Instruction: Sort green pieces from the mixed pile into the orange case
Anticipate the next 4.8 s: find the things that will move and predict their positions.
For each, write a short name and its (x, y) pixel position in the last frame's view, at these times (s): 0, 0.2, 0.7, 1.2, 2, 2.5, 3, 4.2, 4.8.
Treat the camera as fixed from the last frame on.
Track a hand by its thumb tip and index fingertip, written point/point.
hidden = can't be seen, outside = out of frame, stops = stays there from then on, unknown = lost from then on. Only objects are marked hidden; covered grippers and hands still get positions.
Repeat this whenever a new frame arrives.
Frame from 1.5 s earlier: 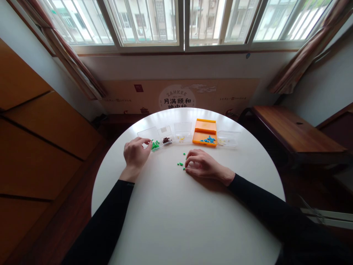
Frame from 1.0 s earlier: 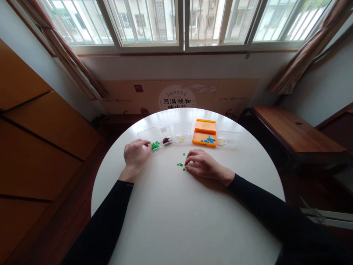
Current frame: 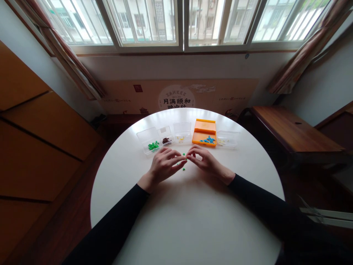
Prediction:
small green piece: (186, 158) (186, 158) (184, 158) (186, 158) (159, 143) hidden hidden hidden hidden
left hand: (184, 160)/(186, 159) (184, 159)/(185, 159) (183, 158)/(182, 159) (184, 159)/(184, 160) (157, 145)/(157, 147) (157, 144)/(157, 147) (186, 160)/(184, 159) (158, 145)/(158, 145) (157, 144)/(157, 146)
right hand: (188, 157)/(188, 160) (188, 157)/(188, 160) (186, 160)/(186, 160) (188, 157)/(188, 161) (190, 162)/(190, 161) (189, 159)/(189, 161) (187, 158)/(187, 159) (187, 170)/(186, 167) (186, 168)/(186, 169)

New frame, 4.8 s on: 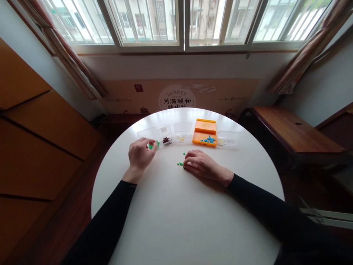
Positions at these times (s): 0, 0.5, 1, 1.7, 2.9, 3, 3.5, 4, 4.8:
small green piece: (184, 166) (184, 158) (181, 156) hidden hidden hidden hidden hidden hidden
small green piece: (181, 165) (181, 165) (181, 165) (180, 164) (181, 160) (182, 160) (182, 159) (168, 145) hidden
left hand: (155, 143)/(156, 145) (184, 160)/(182, 160) (181, 157)/(179, 158) (157, 143)/(156, 144) (182, 163)/(180, 162) (182, 162)/(180, 161) (180, 160)/(180, 159) (167, 147)/(166, 147) (156, 142)/(156, 144)
right hand: (185, 167)/(184, 168) (185, 157)/(185, 159) (186, 158)/(186, 158) (184, 166)/(180, 165) (185, 161)/(185, 162) (184, 161)/(184, 161) (185, 161)/(186, 159) (186, 165)/(183, 163) (186, 163)/(186, 165)

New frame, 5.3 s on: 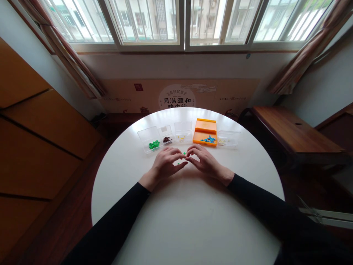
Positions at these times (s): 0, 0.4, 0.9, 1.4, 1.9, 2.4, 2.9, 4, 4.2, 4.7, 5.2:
small green piece: (186, 158) (185, 157) (184, 154) (179, 152) (168, 145) hidden hidden hidden hidden hidden hidden
small green piece: (184, 153) (184, 153) (184, 153) (184, 153) (184, 153) hidden hidden hidden hidden (187, 157) (186, 160)
left hand: (187, 161)/(184, 160) (185, 157)/(184, 159) (181, 155)/(182, 156) (177, 151)/(177, 154) (166, 145)/(166, 147) (156, 145)/(155, 147) (156, 145)/(155, 147) (181, 165)/(180, 164) (181, 165)/(180, 164) (184, 162)/(183, 160) (185, 162)/(185, 161)

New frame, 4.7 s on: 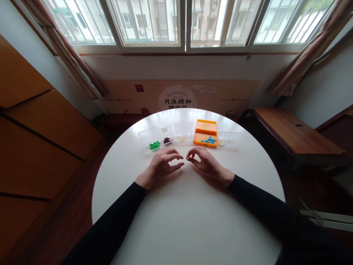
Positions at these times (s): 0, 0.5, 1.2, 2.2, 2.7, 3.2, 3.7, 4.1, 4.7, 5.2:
small green piece: (187, 158) (186, 161) (185, 161) (167, 145) hidden hidden hidden hidden hidden hidden
left hand: (184, 163)/(182, 161) (185, 163)/(185, 162) (184, 162)/(184, 163) (166, 146)/(166, 146) (158, 145)/(158, 145) (182, 158)/(181, 156) (184, 158)/(184, 159) (183, 157)/(183, 158) (179, 153)/(179, 154) (164, 143)/(164, 145)
right hand: (188, 159)/(188, 159) (187, 161)/(190, 159) (188, 161)/(190, 158) (192, 157)/(189, 155) (190, 157)/(190, 159) (188, 156)/(188, 159) (187, 157)/(187, 160) (187, 158)/(186, 160) (188, 160)/(186, 158) (187, 167)/(177, 166)

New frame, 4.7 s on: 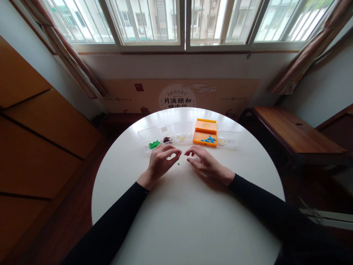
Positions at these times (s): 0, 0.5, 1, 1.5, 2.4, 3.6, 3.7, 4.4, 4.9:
small green piece: (179, 163) (179, 163) (181, 164) (184, 162) (185, 158) (164, 144) (159, 143) hidden hidden
left hand: (179, 152)/(179, 154) (164, 142)/(164, 144) (155, 143)/(156, 144) (172, 150)/(173, 150) (185, 160)/(183, 161) (163, 143)/(162, 145) (157, 142)/(157, 143) (152, 142)/(151, 144) (152, 139)/(150, 138)
right hand: (188, 159)/(186, 157) (187, 167)/(177, 165) (186, 166)/(181, 167) (186, 163)/(185, 164) (187, 157)/(187, 160) (189, 161)/(191, 162) stops

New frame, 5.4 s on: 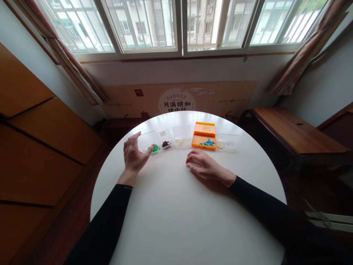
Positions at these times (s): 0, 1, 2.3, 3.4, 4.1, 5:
clear plastic box of green pieces: (151, 145) (158, 156) (177, 159) (180, 163) (181, 162) (183, 161)
left hand: (152, 145)/(141, 133) (155, 151)/(152, 148) (178, 167)/(180, 154) (180, 170)/(180, 156) (175, 164)/(179, 154) (181, 173)/(180, 152)
right hand: (189, 166)/(188, 166) (188, 165)/(188, 165) (187, 167)/(184, 153) (186, 170)/(185, 163) (185, 175)/(189, 161) (187, 174)/(186, 152)

